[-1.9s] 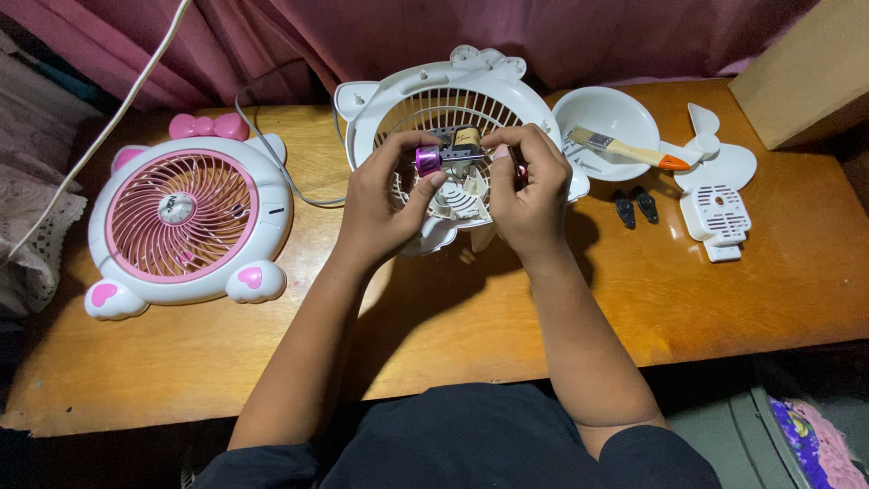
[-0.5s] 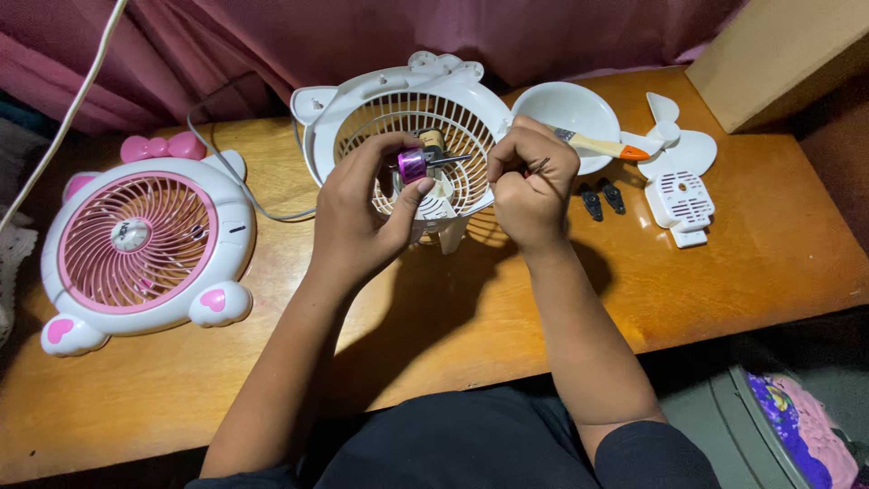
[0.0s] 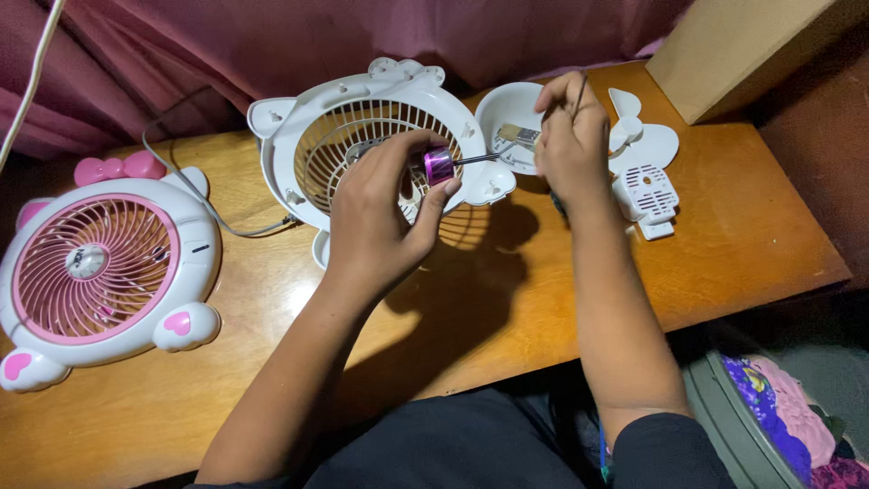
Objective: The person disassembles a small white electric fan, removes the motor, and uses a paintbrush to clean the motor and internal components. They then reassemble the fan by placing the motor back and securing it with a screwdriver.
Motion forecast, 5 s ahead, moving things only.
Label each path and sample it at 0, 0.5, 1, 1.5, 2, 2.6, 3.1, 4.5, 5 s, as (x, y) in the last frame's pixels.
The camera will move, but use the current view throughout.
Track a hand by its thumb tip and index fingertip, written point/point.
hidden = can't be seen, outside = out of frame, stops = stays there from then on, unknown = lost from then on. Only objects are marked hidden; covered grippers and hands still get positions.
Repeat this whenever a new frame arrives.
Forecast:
purple motor rotor with metal shaft: (439, 166) (465, 158) (472, 163) (467, 167) (457, 170) (329, 146) (330, 161) (337, 174) (339, 174)
paintbrush with orange-tipped handle: (523, 136) (523, 136) (523, 136) (523, 136) (552, 135) (476, 77) (366, 110) (304, 135) (300, 162)
small screwdriver with amber handle: (577, 106) (545, 141) (535, 146) (534, 153) stops
left hand: (454, 179)/(435, 144) (480, 175)/(460, 141) (484, 180)/(466, 150) (479, 184)/(461, 152) (474, 186)/(455, 152) (349, 154)/(329, 129) (346, 171)/(324, 145) (350, 178)/(328, 152) (352, 175)/(331, 152)
right hand: (556, 108)/(541, 109) (544, 146)/(538, 133) (532, 155)/(533, 149) (557, 148)/(565, 146) (552, 153)/(563, 141) (498, 104)/(512, 90) (422, 137)/(421, 119) (441, 140)/(438, 137) (435, 148)/(432, 143)

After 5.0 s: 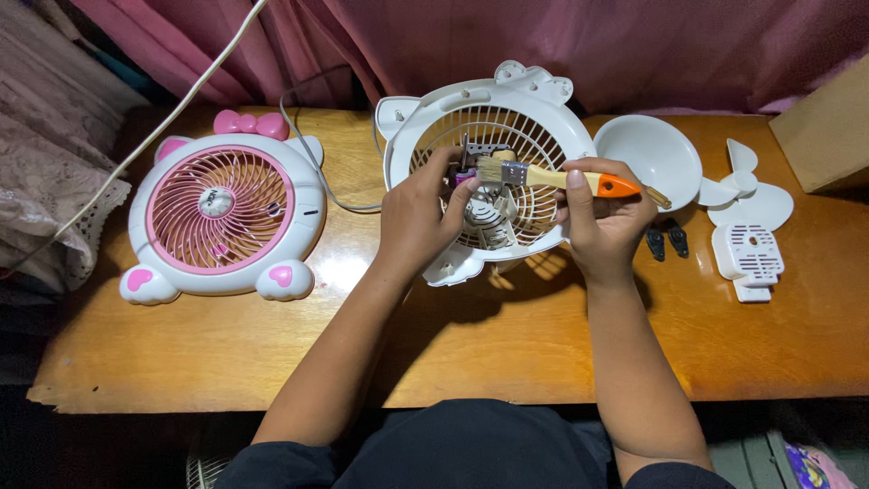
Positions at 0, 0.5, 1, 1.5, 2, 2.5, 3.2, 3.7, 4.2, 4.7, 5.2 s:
paintbrush with orange-tipped handle: (553, 178) (557, 187) (565, 196) (562, 187) (549, 193) (563, 203) (552, 197) (561, 191) (547, 201) (549, 200) (556, 197)
left hand: (478, 180)/(462, 155) (479, 179)/(462, 153) (478, 180)/(460, 153) (483, 193)/(459, 155) (487, 200)/(467, 160) (490, 204)/(471, 162) (485, 196)/(464, 153) stops
right hand: (571, 173)/(567, 167) (578, 176)/(572, 171) (593, 175)/(579, 174) (595, 174)/(581, 173) (583, 171)/(569, 173) (600, 178)/(582, 181) (584, 186)/(567, 182) (601, 185)/(588, 173) (573, 193)/(561, 181) (585, 191)/(567, 179) (595, 187)/(576, 178)

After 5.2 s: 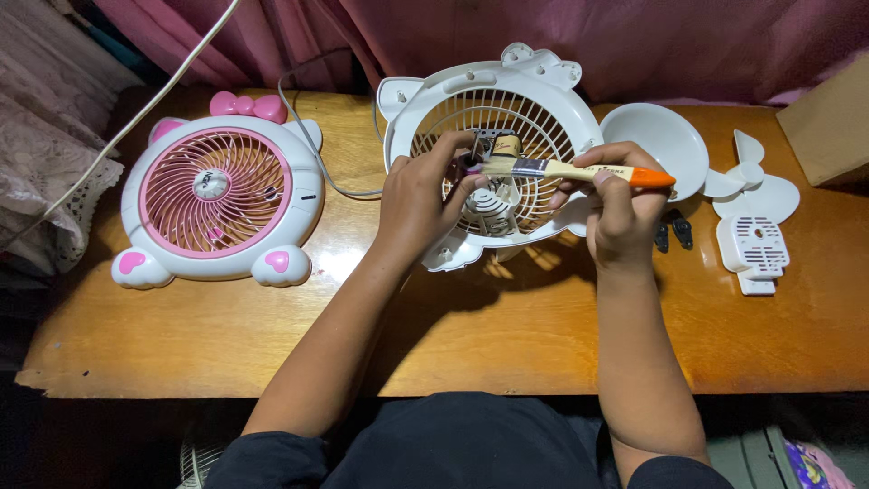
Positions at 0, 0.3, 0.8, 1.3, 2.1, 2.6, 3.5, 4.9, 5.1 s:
left hand: (488, 181)/(471, 144) (487, 179)/(467, 143) (487, 185)/(459, 146) (491, 184)/(455, 143) (490, 175)/(456, 144) (490, 174)/(454, 144) (489, 177)/(453, 144) (494, 183)/(462, 148) (493, 184)/(463, 148)
right hand: (600, 173)/(581, 164) (602, 174)/(581, 157) (587, 183)/(566, 173) (601, 176)/(579, 163) (595, 180)/(571, 178) (591, 176)/(570, 168) (582, 182)/(564, 166) (602, 190)/(581, 176) (605, 183)/(584, 174)

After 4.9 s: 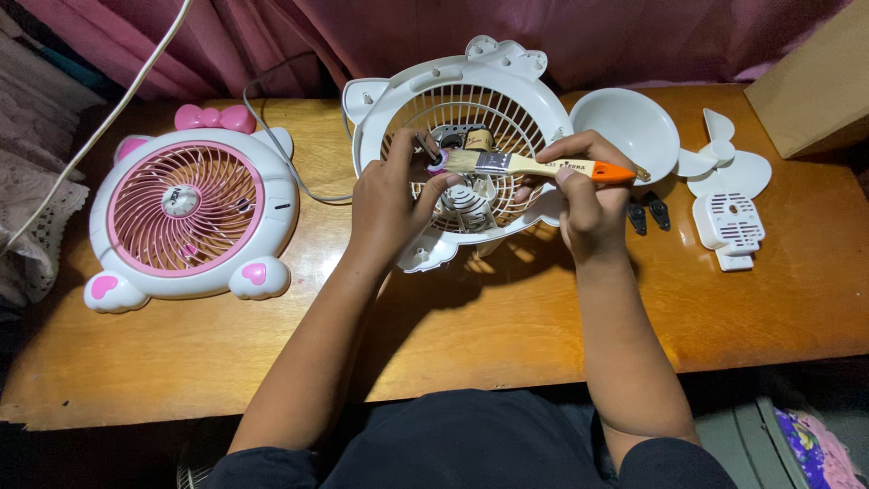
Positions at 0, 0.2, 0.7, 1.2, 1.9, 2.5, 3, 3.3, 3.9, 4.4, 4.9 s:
left hand: (462, 178)/(427, 145) (461, 179)/(428, 145) (461, 176)/(425, 145) (462, 181)/(427, 148) (444, 181)/(420, 151) (454, 172)/(426, 146) (447, 170)/(414, 152) (443, 165)/(418, 152) (449, 177)/(423, 168) (430, 170)/(425, 162) (441, 171)/(427, 159)

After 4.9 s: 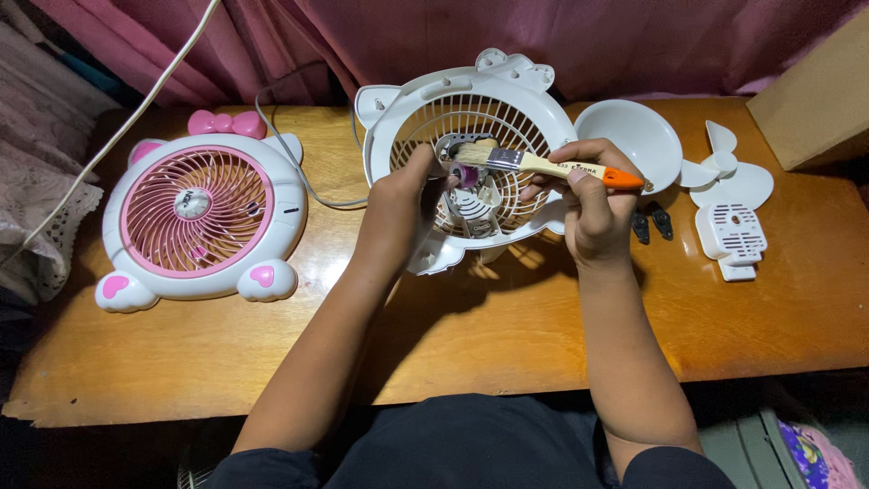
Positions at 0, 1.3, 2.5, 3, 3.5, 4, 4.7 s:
purple motor rotor with metal shaft: (463, 174) (457, 188) (458, 187) (448, 186) (452, 180) stops
paintbrush with orange-tipped handle: (547, 166) (546, 167) (528, 162) (527, 189) (537, 171) (537, 176) (542, 168)
right hand: (574, 176)/(554, 161) (574, 176)/(553, 159) (539, 174)/(531, 157) (558, 184)/(531, 185) (577, 144)/(541, 168) stops

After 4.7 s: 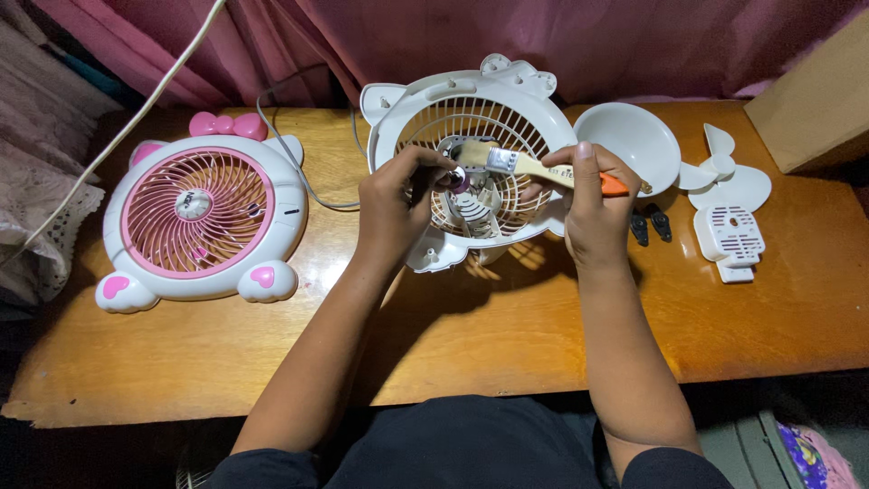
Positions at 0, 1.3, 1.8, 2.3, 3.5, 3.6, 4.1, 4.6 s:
purple motor rotor with metal shaft: (455, 178) (463, 161) (484, 161) (486, 156) (461, 154) stops
paintbrush with orange-tipped handle: (542, 170) (541, 170) (527, 183) (529, 174) (551, 166) (547, 173) (547, 171) (560, 171)
left hand: (437, 173)/(443, 162) (439, 168)/(436, 166) (441, 186)/(442, 179) (442, 178)/(443, 175) (419, 149)/(411, 153) stops
right hand: (582, 146)/(544, 167) (586, 140)/(548, 165) (549, 156)/(525, 175) (557, 148)/(529, 166) (571, 150)/(560, 158) (566, 155)/(556, 165) (571, 149)/(555, 163) (594, 145)/(574, 165)

